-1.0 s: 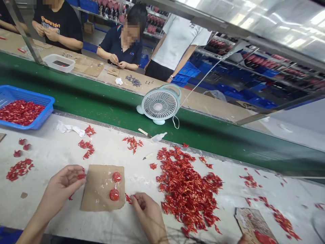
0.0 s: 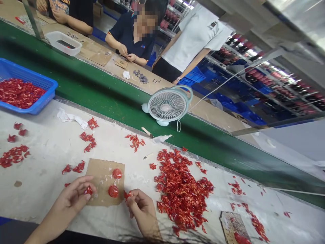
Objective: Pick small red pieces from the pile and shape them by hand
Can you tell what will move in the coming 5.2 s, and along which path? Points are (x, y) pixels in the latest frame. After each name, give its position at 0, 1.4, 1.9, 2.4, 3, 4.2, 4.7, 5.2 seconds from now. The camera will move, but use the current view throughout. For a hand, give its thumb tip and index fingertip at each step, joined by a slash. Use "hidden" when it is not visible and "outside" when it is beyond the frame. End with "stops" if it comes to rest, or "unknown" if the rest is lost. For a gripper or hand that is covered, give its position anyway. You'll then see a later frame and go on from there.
red plastic toy body: (89, 191) (106, 185) (114, 187) (115, 186) (136, 186) hidden hidden hidden
red plastic toy body: (67, 169) (67, 169) (67, 169) (67, 169) (67, 169) (67, 169) (71, 173) (74, 175)
small red plastic limb: (129, 195) (126, 179) (119, 182) (118, 183) (138, 184) hidden hidden hidden
bunch of small red pieces: (135, 142) (135, 142) (135, 142) (135, 142) (135, 142) (130, 139) (136, 150) (137, 153)
left hand: (89, 192)/(91, 182) (105, 188)/(104, 181) (113, 192)/(111, 185) (113, 191)/(111, 185) (94, 180)/(98, 176) unknown
right hand: (127, 193)/(125, 200) (128, 174)/(127, 185) (118, 180)/(118, 190) (116, 186)/(115, 188) (135, 184)/(141, 183) (125, 140)/(128, 133) (137, 137)/(135, 141) (134, 172)/(129, 178)

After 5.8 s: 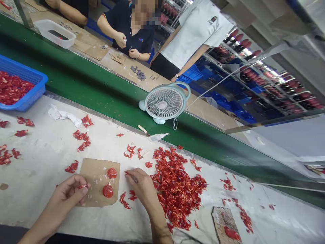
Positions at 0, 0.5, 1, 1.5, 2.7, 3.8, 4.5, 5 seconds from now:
red plastic toy body: (83, 187) (89, 186) (85, 188) (90, 188) (104, 190) hidden hidden hidden
red plastic toy body: (71, 169) (71, 169) (71, 169) (71, 169) (71, 169) (64, 170) (92, 187) (92, 186)
small red plastic limb: (126, 174) (121, 179) (117, 175) (119, 179) (108, 187) hidden hidden hidden
left hand: (90, 185)/(85, 188) (91, 185)/(92, 179) (91, 186)/(85, 190) (92, 185)/(92, 184) (103, 197)/(99, 188) (63, 172)/(66, 167) (87, 190)/(91, 181) (91, 190)/(91, 181)
right hand: (127, 175)/(124, 174) (121, 174)/(123, 181) (113, 173)/(118, 178) (117, 173)/(121, 182) (104, 191)/(105, 191) (158, 179)/(163, 180) (133, 184)/(129, 183) (127, 180)/(126, 183)

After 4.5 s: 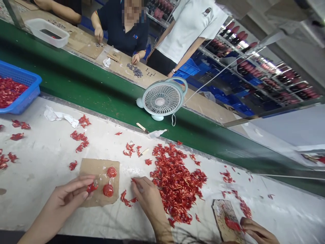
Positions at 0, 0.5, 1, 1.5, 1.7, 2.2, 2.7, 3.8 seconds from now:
red plastic toy body: (91, 188) (90, 187) (93, 189) (102, 183) (107, 187) (107, 187) (110, 187) hidden
red plastic toy body: (73, 165) (73, 165) (73, 165) (73, 165) (73, 165) (73, 165) (73, 165) (77, 172)
small red plastic limb: (133, 180) (131, 177) (117, 173) (118, 179) (113, 185) (110, 184) (113, 184) hidden
left hand: (87, 190)/(91, 181) (90, 191)/(91, 182) (92, 193)/(92, 186) (103, 187)/(102, 181) (105, 189)/(104, 182) (105, 191)/(104, 183) (107, 194)/(107, 188) (81, 172)/(79, 170)
right hand: (134, 182)/(129, 182) (127, 178)/(126, 182) (115, 169)/(117, 176) (119, 175)/(119, 184) (113, 181)/(113, 189) (111, 182)/(109, 189) (109, 187)/(110, 189) (136, 190)/(138, 197)

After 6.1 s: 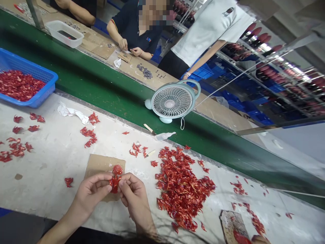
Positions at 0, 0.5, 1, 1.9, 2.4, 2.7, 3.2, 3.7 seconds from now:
red plastic toy body: (69, 182) (69, 182) (69, 182) (79, 174) (92, 181) (94, 181) (104, 178) (114, 184)
small red plastic limb: hidden hidden hidden (127, 195) (126, 178) (123, 171) (124, 176) (118, 182)
right hand: (119, 177)/(118, 185) (117, 179)/(113, 183) (120, 184)/(122, 183) (127, 197)/(121, 194) (127, 175)/(124, 181) (125, 168)/(123, 175) (126, 172)/(123, 180) (118, 179)/(117, 185)

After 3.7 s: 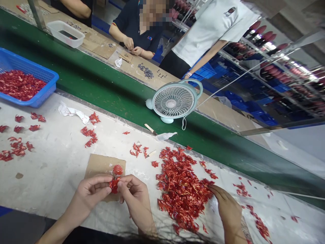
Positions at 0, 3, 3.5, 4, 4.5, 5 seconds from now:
bunch of small red pieces: (138, 150) (138, 150) (138, 150) (138, 150) (134, 154) (131, 177)
left hand: (112, 188)/(111, 180) (74, 150)/(77, 147) (73, 163)/(75, 157) (73, 161)/(76, 159) (79, 162)/(82, 159) (82, 161)/(85, 160)

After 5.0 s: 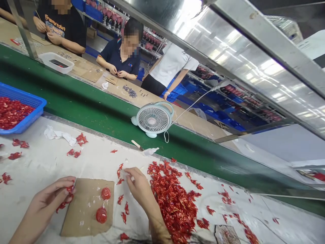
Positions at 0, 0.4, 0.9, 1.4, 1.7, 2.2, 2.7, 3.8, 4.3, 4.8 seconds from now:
red plastic toy body: (71, 190) (68, 192) (72, 201) (73, 199) (75, 198) (83, 201) (91, 205) (102, 211) (104, 210) hidden
small red plastic limb: (114, 151) (114, 151) (114, 152) (117, 153) (118, 177) (113, 191) (110, 198) (104, 207) (106, 207) hidden
left hand: (68, 188)/(71, 186) (66, 191)/(68, 189) (70, 200)/(71, 198) (70, 200)/(73, 194) (70, 199)/(76, 194) (81, 203)/(84, 198) (90, 207)/(92, 201) (98, 216)/(97, 207) (97, 220)/(100, 212) (69, 192)/(72, 186)

